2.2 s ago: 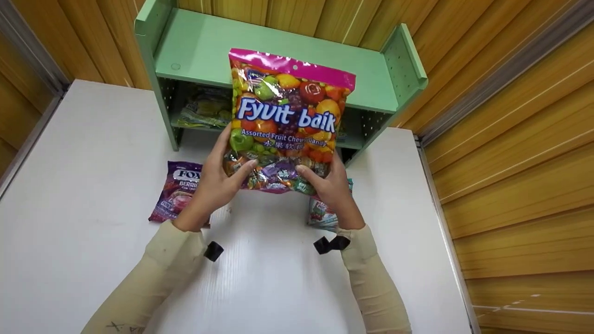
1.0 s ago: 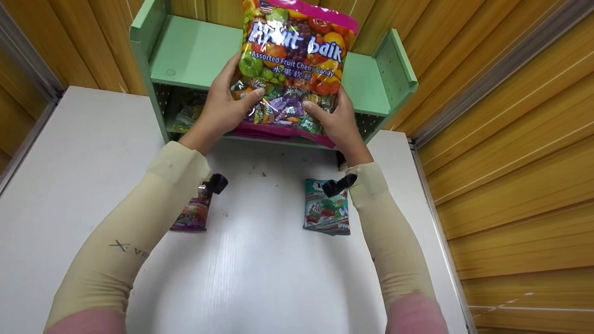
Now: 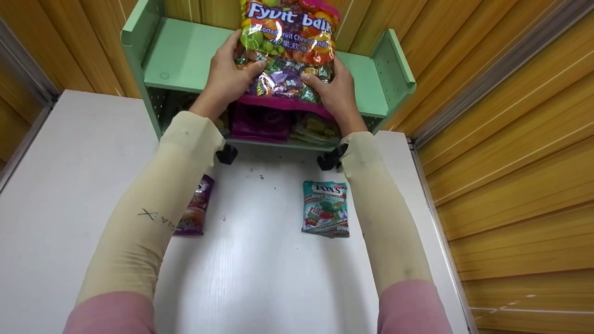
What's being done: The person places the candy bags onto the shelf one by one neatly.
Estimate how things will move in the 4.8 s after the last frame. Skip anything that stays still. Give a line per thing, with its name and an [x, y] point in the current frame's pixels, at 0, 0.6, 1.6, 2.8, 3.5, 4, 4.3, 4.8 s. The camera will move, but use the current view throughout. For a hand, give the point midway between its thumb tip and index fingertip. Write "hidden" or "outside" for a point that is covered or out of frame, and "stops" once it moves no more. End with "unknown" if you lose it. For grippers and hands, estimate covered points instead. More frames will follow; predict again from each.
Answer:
large pink Fruit baik candy bag: [287, 53] [281, 60] stops
left hand: [259, 46] [256, 53] [253, 58] [252, 78] [225, 111] [220, 137] [225, 149] [244, 171]
right hand: [315, 64] [316, 63] [317, 59] [337, 90] [356, 138] [360, 166] [357, 177] [355, 192]

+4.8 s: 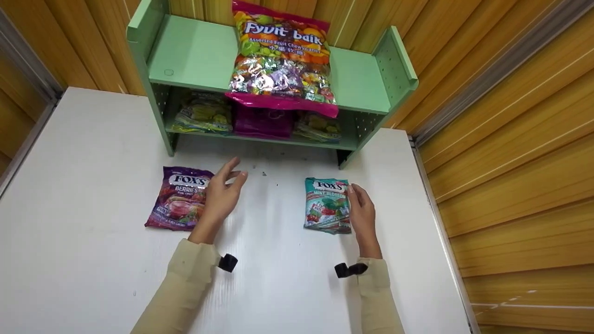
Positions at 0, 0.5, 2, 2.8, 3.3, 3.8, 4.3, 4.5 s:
teal Fox's mint candy bags: [328, 204] [328, 204] [327, 204] [325, 207] [325, 205] [333, 197] [340, 189] [342, 185]
left hand: [247, 167] [271, 185] [310, 215] [314, 215] [316, 214] [322, 208] [328, 202] [330, 200]
right hand: [356, 189] [358, 203] [352, 214] [348, 215] [350, 212] [358, 206] [365, 201] [368, 198]

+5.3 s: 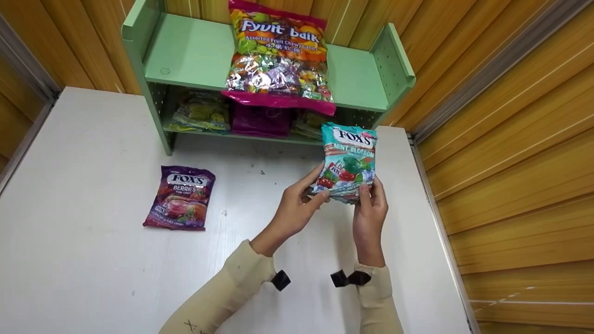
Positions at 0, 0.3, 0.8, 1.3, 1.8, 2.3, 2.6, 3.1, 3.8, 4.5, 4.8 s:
teal Fox's mint candy bags: [346, 161] [347, 152] [349, 137] [354, 126] [356, 115] [358, 108] [359, 105] [358, 96] [357, 89] [356, 83] [355, 80]
left hand: [330, 179] [331, 171] [333, 156] [338, 146] [342, 131] [348, 120] [349, 117] [348, 118] [320, 160] [250, 189] [222, 193]
right hand: [371, 179] [371, 170] [374, 155] [379, 145] [383, 132] [388, 127] [385, 128] [383, 119] [383, 109] [383, 100] [381, 96]

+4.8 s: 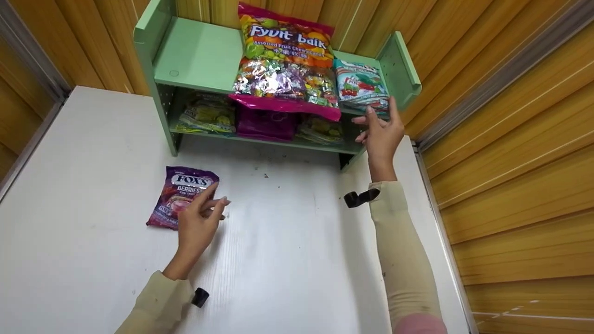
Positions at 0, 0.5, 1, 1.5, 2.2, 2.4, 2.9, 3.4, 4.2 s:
left hand: [226, 195] [196, 195] [179, 196] [167, 198] [158, 205] [161, 206] [164, 209] [173, 210] [178, 215]
right hand: [387, 103] [384, 99] [384, 111] [362, 147] [308, 177] [294, 182] [259, 189] [235, 202] [220, 209]

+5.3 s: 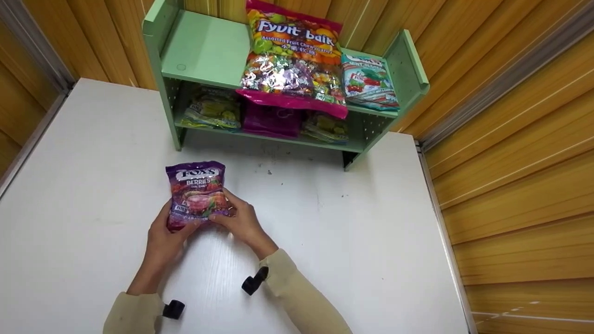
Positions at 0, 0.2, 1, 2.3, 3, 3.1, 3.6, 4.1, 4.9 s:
purple Fox's berries candy bags: [198, 195] [196, 191] [194, 170] [202, 116] [202, 93] [200, 90] [195, 82] [200, 73] [199, 65]
left hand: [191, 210] [190, 208] [188, 188] [194, 136] [188, 108] [187, 105] [179, 91] [181, 81] [216, 116]
right hand: [220, 204] [220, 200] [222, 179] [232, 133] [231, 121] [231, 119] [226, 108] [220, 111] [219, 104]

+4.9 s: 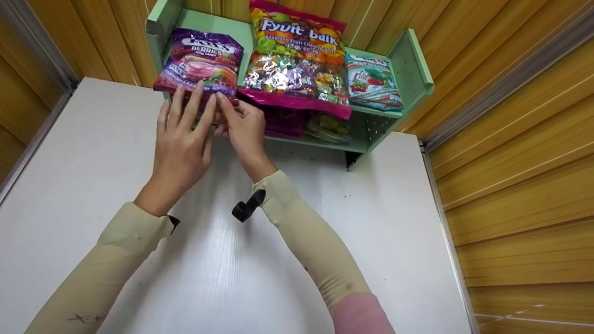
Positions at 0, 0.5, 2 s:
right hand: [222, 103] [225, 113] [274, 179]

